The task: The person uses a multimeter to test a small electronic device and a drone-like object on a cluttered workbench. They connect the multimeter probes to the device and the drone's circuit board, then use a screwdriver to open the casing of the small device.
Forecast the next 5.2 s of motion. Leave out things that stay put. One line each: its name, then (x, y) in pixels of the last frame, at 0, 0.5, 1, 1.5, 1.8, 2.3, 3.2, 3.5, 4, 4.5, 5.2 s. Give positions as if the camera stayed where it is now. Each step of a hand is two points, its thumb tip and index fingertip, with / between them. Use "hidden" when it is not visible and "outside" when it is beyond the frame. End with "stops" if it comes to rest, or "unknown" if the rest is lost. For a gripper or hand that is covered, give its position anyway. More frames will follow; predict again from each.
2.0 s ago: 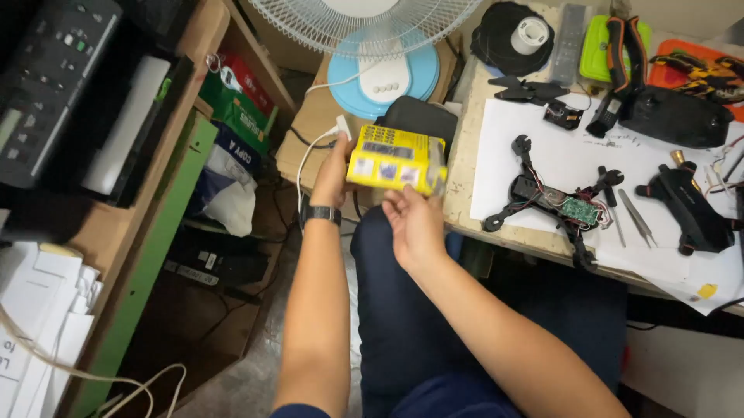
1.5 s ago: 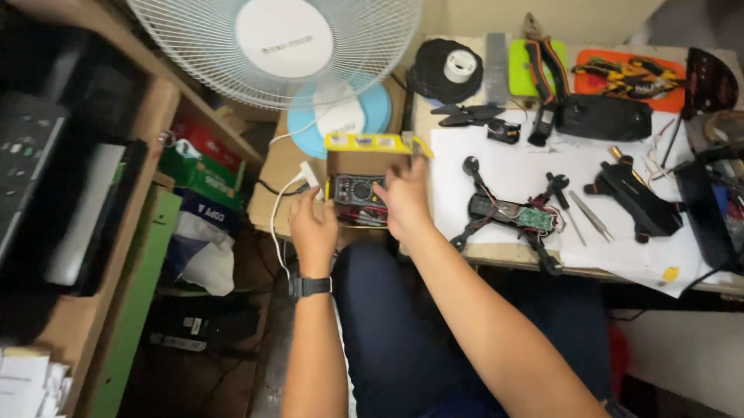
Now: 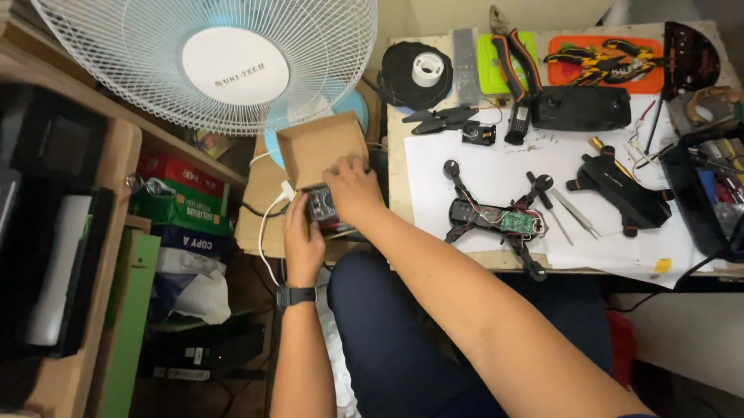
yellow cardboard box: (328, 176) (332, 175) (331, 180) (331, 183) (335, 180) (335, 181) (332, 193) stops
grey digital multimeter: (330, 202) (323, 193) (397, 192) (412, 180) (413, 173) (411, 176) stops
red test probe lead: (353, 225) (353, 225) (353, 225) (364, 218) (369, 217) (365, 206) (213, 178) (170, 211) (302, 220) (344, 263) (364, 237)
black test probe lead: hidden hidden hidden hidden hidden hidden (258, 220) (230, 237) (312, 239) (368, 236) (385, 228)
left hand: (315, 226)/(308, 194) (314, 235)/(289, 188) (347, 231)/(357, 206) (360, 229)/(361, 214) (359, 225)/(359, 211) (352, 216)/(344, 204) (199, 258)/(218, 249) (141, 294)/(181, 278) (311, 309)/(312, 314) (320, 318)/(352, 278) (370, 249)/(367, 251)
right hand: (343, 195)/(328, 182) (332, 216)/(323, 175) (416, 194)/(384, 188) (413, 187)/(389, 189) (410, 190)/(388, 189) (434, 194)/(397, 177) (331, 215)/(326, 210) (336, 268)/(308, 262) (350, 193)/(328, 197) (323, 202)/(313, 199) (341, 241)/(329, 232)

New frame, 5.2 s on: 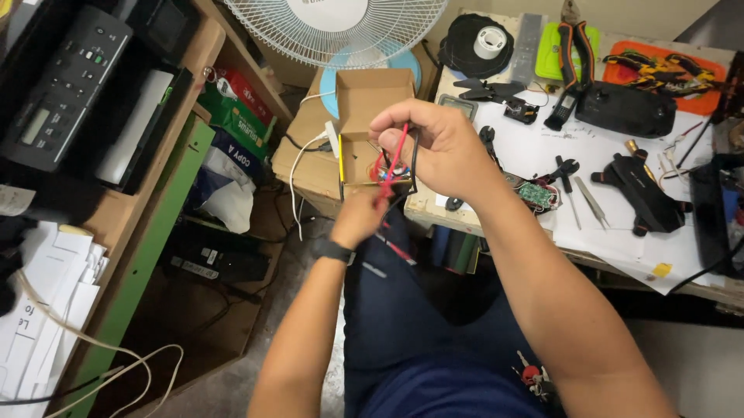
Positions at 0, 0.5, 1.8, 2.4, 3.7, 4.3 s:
red test probe lead: (391, 174) (412, 204) (408, 223) (407, 210) (391, 166) (386, 168)
black test probe lead: (413, 168) (434, 186) (418, 210) (468, 189) (434, 187) (441, 183)
left hand: (390, 199)/(386, 201) (376, 197)/(381, 186) (459, 236)/(453, 240) (441, 220)/(449, 200) (432, 173)/(436, 141) (416, 179)/(429, 160)
right hand: (380, 135)/(372, 126) (401, 159)/(394, 148) (424, 222)/(413, 200) (473, 169)/(470, 143) (442, 157)/(439, 154) (447, 146)/(446, 139)

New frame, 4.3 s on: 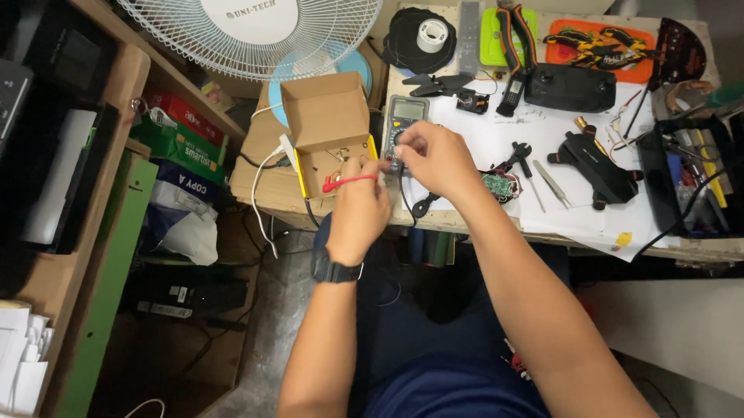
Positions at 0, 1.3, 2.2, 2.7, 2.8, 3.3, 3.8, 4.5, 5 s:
red test probe lead: (346, 181) (423, 188) (405, 198) (412, 201) (412, 200) (420, 193) stops
left hand: (379, 189)/(388, 168) (405, 180)/(389, 143) (396, 184)/(400, 154) (394, 184)/(399, 154) (396, 185)/(398, 153) (394, 140)/(400, 133) (408, 146)/(402, 139) (393, 138)/(403, 113) (417, 179)/(387, 149)
right hand: (404, 152)/(403, 144) (426, 161)/(417, 151) (415, 166)/(414, 166) (417, 170)/(414, 168) (417, 170)/(416, 167) (440, 150)/(434, 144) (429, 156)/(418, 149) (423, 144)/(417, 128) (402, 134)/(406, 133)

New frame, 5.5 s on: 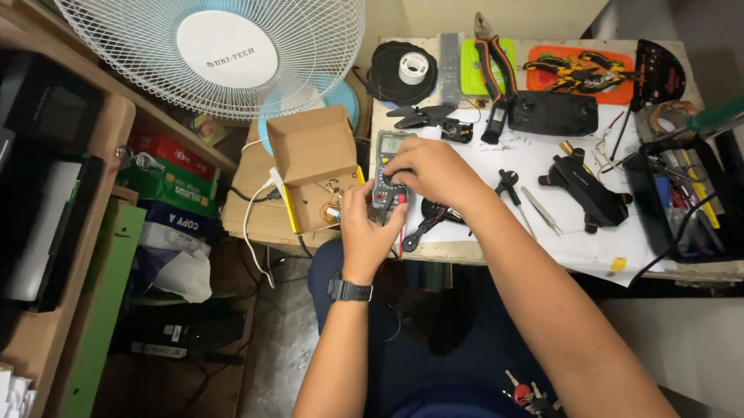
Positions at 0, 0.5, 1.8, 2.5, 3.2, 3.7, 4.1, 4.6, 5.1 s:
red test probe lead: (401, 244) (401, 244) (401, 244) (397, 280) (410, 290) (419, 303) (448, 302) (490, 304) (529, 270)
black test probe lead: hidden hidden (422, 293) (358, 298) (412, 293) (401, 323) (436, 310) (478, 305) (479, 252)
left hand: (405, 209)/(374, 182) (404, 210)/(371, 184) (385, 308)/(387, 290) (356, 339)/(299, 290) (445, 335)/(458, 343) (323, 290)/(340, 287) (327, 322)/(346, 309) (450, 317)/(453, 299) (472, 268)/(486, 277)
right hand: (397, 177)/(389, 174) (395, 181)/(388, 175) (439, 278)/(422, 278) (389, 306)/(389, 306) (438, 300)/(438, 281) (448, 347)/(452, 354) (541, 304)/(529, 297) (512, 302)/(494, 291) (550, 260)/(536, 247)

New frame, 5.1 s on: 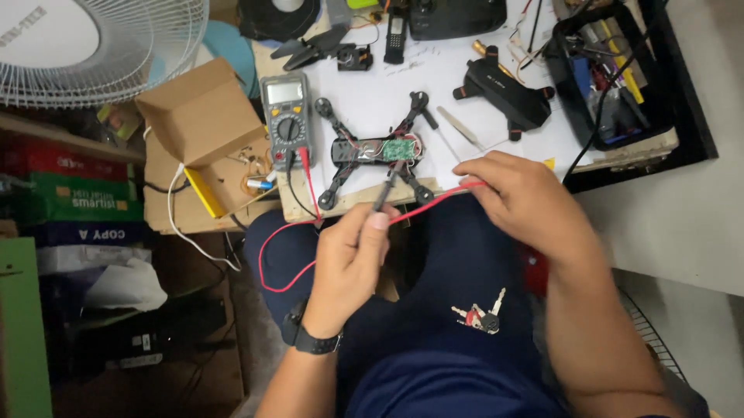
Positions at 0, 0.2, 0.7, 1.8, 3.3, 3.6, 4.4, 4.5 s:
red test probe lead: (424, 207) (434, 229) (482, 211) (454, 183) (525, 196) (545, 204) (539, 227) (544, 231)
black test probe lead: (385, 195) (380, 180) (412, 148) (451, 150) (523, 140) (537, 145) (524, 167) (529, 172)
drone frame with exposed circuit board: (377, 150) (377, 150) (377, 150) (383, 148) (425, 130) (435, 123) stops
left hand: (377, 215)/(398, 220) (373, 192)/(395, 201) (395, 172)/(416, 164) (382, 170)/(391, 115) (447, 143)/(412, 98) (469, 174)/(467, 132) (468, 185)/(471, 174) (472, 186)/(475, 176)
right hand: (470, 182)/(453, 172) (464, 155)/(461, 140) (470, 157)/(455, 152) (447, 142)/(452, 133) (476, 132)/(482, 124) (483, 150)/(493, 134) (502, 177)/(499, 157) (485, 186)/(491, 160)

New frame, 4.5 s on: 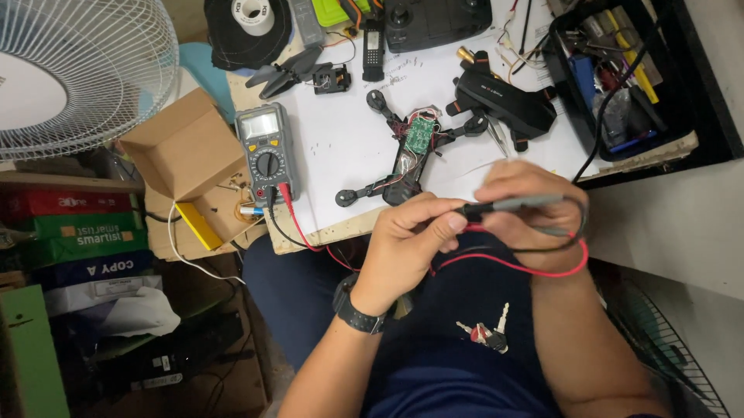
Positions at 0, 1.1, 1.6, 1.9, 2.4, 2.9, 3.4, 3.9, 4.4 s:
grey digital multimeter: (266, 154) (266, 154) (300, 150) (338, 149) (353, 154) (343, 162) stops
red test probe lead: (541, 272) (505, 201) (503, 201) (510, 202) (515, 202) (518, 202) (530, 202) (520, 204) (518, 202)
black test probe lead: (523, 202) (513, 118) (510, 119) (510, 122) (515, 121) (514, 119) (517, 112) (501, 118) (497, 117)
drone frame with exposed circuit board: (410, 160) (410, 160) (410, 160) (410, 160) (410, 160) (410, 160) (428, 156) stops
left hand: (462, 217)/(466, 205) (319, 173)/(287, 149) (332, 176)/(277, 139) (366, 174)/(317, 136) (391, 177)/(338, 143) (370, 194)/(322, 152) (447, 193)/(449, 174) stops
right hand: (475, 219)/(480, 191) (465, 129)/(469, 113) (465, 128)/(469, 112) (463, 130)/(468, 115) (465, 129)/(471, 115) (465, 129)/(469, 113) (474, 130)/(479, 112) (463, 131)/(466, 116) (460, 130)/(462, 116)

